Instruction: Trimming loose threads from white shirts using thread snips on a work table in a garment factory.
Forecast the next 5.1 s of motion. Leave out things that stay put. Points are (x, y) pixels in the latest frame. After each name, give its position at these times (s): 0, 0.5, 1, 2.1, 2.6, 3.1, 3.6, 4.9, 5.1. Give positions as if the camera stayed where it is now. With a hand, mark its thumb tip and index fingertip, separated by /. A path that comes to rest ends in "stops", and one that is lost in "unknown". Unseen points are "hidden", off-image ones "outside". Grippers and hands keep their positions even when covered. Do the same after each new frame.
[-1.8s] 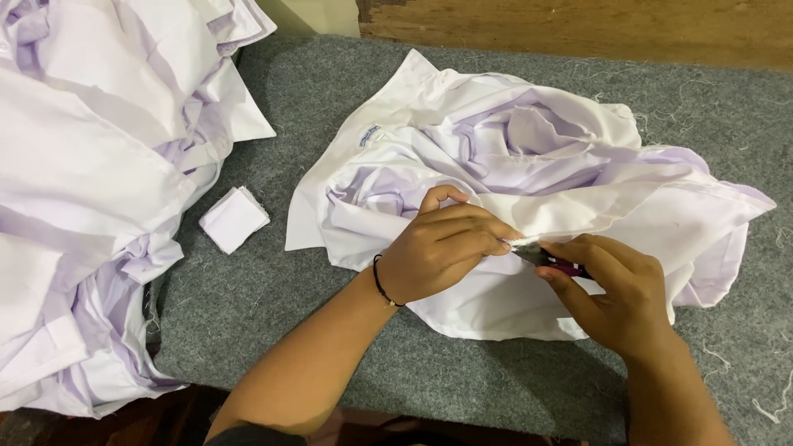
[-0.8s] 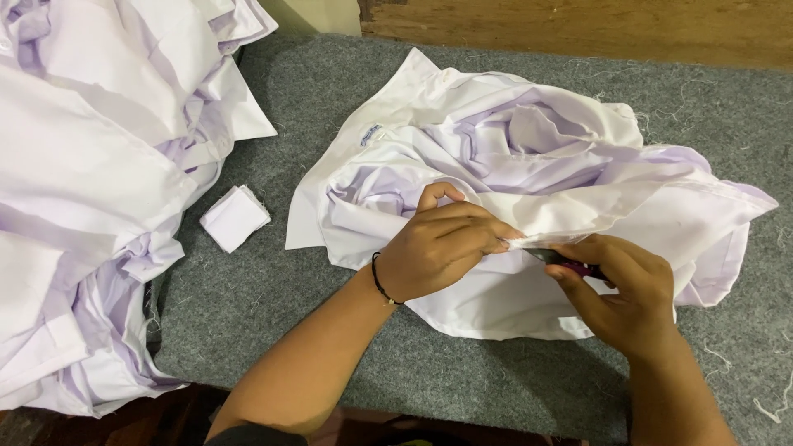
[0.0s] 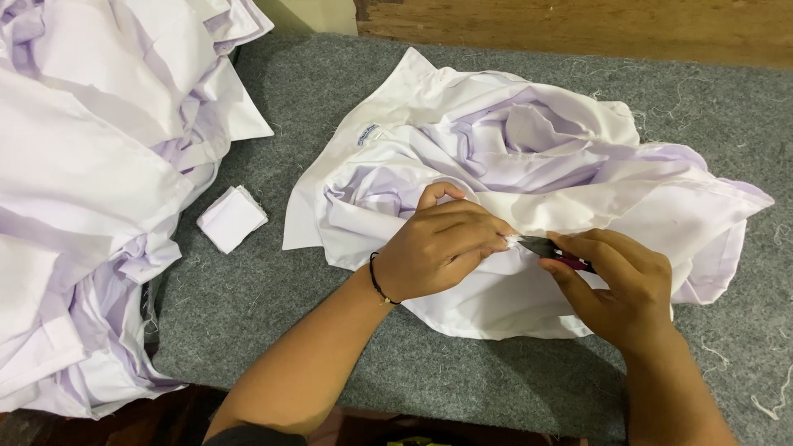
black and red thread snips: (559, 253) (559, 254) (564, 254) (571, 230) (569, 232) (570, 231) (565, 233) (541, 257) (540, 256)
left hand: (498, 240)/(502, 248) (501, 241)/(501, 246) (502, 242)/(500, 247) (502, 245)/(480, 251) (512, 246)/(511, 237) (502, 229)/(503, 231) (504, 232)/(505, 234) (497, 222)/(499, 236) (491, 222)/(500, 239)
right hand: (542, 263)/(557, 240) (542, 260)/(556, 242) (548, 259)/(564, 243) (568, 238)/(571, 223) (564, 241)/(572, 223) (566, 240)/(572, 223) (558, 244)/(565, 223) (528, 262)/(544, 241) (527, 264)/(542, 239)

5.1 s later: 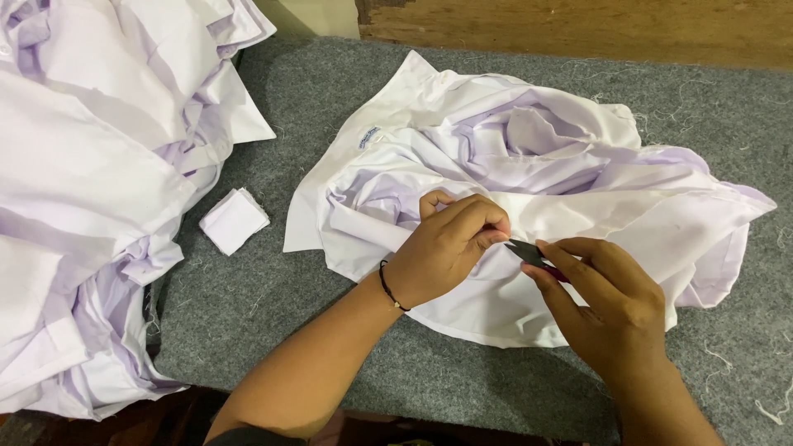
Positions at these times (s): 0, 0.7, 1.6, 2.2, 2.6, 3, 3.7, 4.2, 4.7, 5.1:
white collared shirt: (520, 206) (521, 207) (519, 206) (518, 207) (526, 210) (525, 209) (534, 209) stops
black and red thread snips: (539, 259) (541, 261) (587, 246) (573, 232) (603, 201) (599, 206) (644, 188) (644, 187) (661, 182) (666, 182)
left hand: (491, 225)/(499, 241) (498, 227)/(499, 241) (498, 283)/(527, 265) (456, 227)/(466, 226) (453, 255)/(464, 225) (484, 243)/(485, 234) (446, 239)/(471, 200) (436, 214)/(456, 208) (445, 235)/(482, 179) (449, 234)/(432, 218)
right hand: (527, 266)/(541, 242) (529, 264)/(540, 250) (560, 245)/(575, 224) (568, 240)/(576, 226) (600, 206)/(610, 199) (591, 212)/(606, 200) (642, 193)/(649, 198) (640, 193)/(652, 197) (656, 184)/(668, 191) (661, 184)/(674, 190)

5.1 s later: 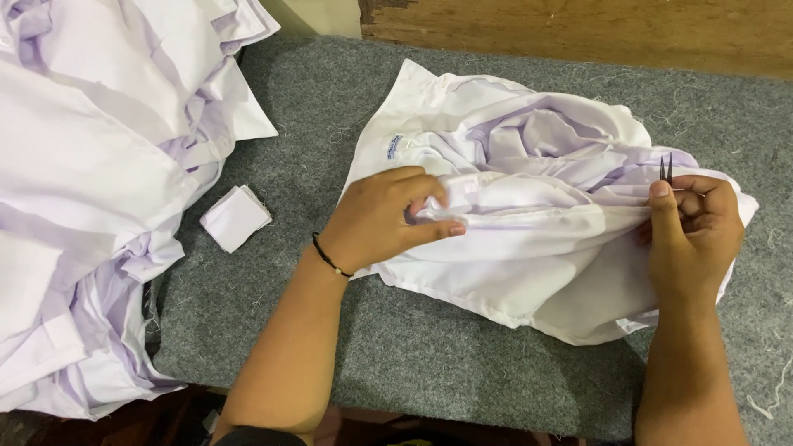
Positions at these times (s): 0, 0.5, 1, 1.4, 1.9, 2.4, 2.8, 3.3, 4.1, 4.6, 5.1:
black and red thread snips: (667, 181) (657, 185) (638, 195) (636, 193) (657, 194) (523, 254) (518, 254) (532, 254) (537, 255) stops
left hand: (459, 229)/(441, 214) (444, 203)/(420, 195) (429, 174)/(432, 188) (432, 174)/(442, 175) (436, 174)/(437, 169) (462, 192)/(471, 187) (478, 247)/(476, 207) (469, 226)/(477, 193) (486, 243)/(493, 211) (480, 224)/(483, 214) (490, 233)/(494, 219)
right hand: (662, 183)/(674, 189) (651, 188)/(665, 188) (628, 198)/(642, 197) (633, 199)/(642, 197) (650, 202)/(659, 201) (526, 265)/(520, 247) (515, 265)/(512, 244) (516, 261)/(528, 230) (523, 259)/(537, 232) (526, 263)/(537, 236) (556, 252)/(534, 236)

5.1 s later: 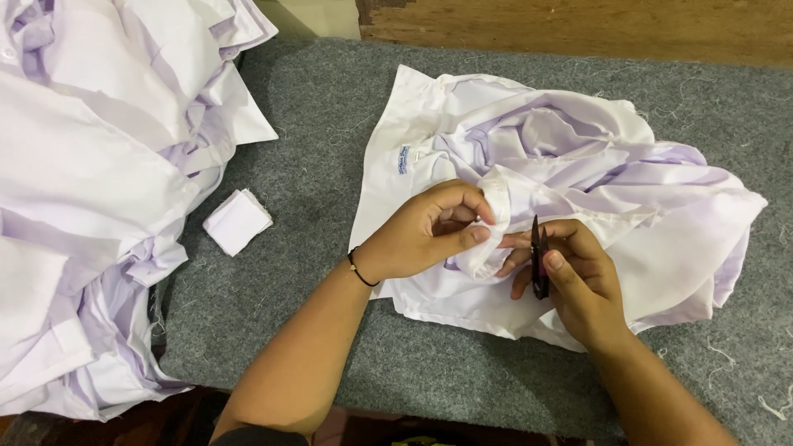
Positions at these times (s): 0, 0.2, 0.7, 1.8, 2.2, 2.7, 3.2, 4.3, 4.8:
left hand: (485, 236)/(489, 221) (489, 265)/(498, 227) (488, 237)/(498, 232) (492, 241)/(502, 238) (491, 239)/(501, 240) (486, 230)/(496, 231) (484, 226)/(490, 233) (491, 240)/(497, 238) (477, 203)/(482, 200)
right hand: (552, 253)/(531, 238) (562, 256)/(537, 238) (541, 260)/(540, 238) (513, 255)/(522, 237) (515, 255)/(526, 232) (516, 255)/(531, 229) (515, 253)/(529, 232) (508, 252)/(518, 236) (526, 261)/(525, 234)

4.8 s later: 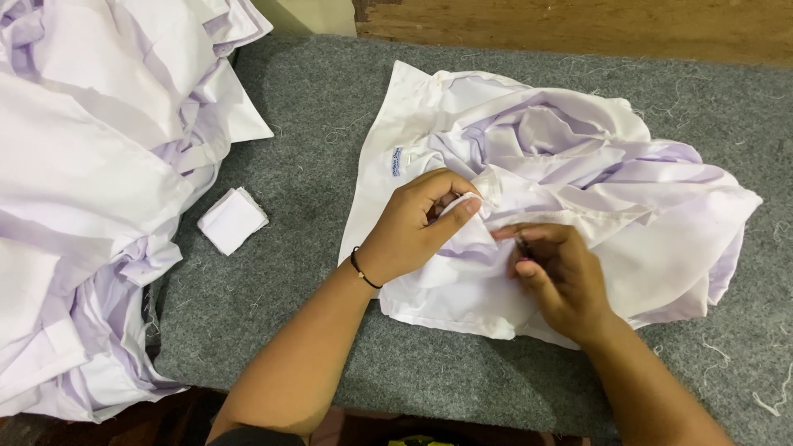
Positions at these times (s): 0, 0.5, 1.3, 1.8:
left hand: (474, 201)/(479, 197) (468, 228)/(485, 211) (480, 252)/(473, 234) (478, 253)/(474, 240)
right hand: (523, 259)/(522, 232) (517, 249)/(520, 226) (499, 260)/(505, 238) (500, 264)/(507, 241)

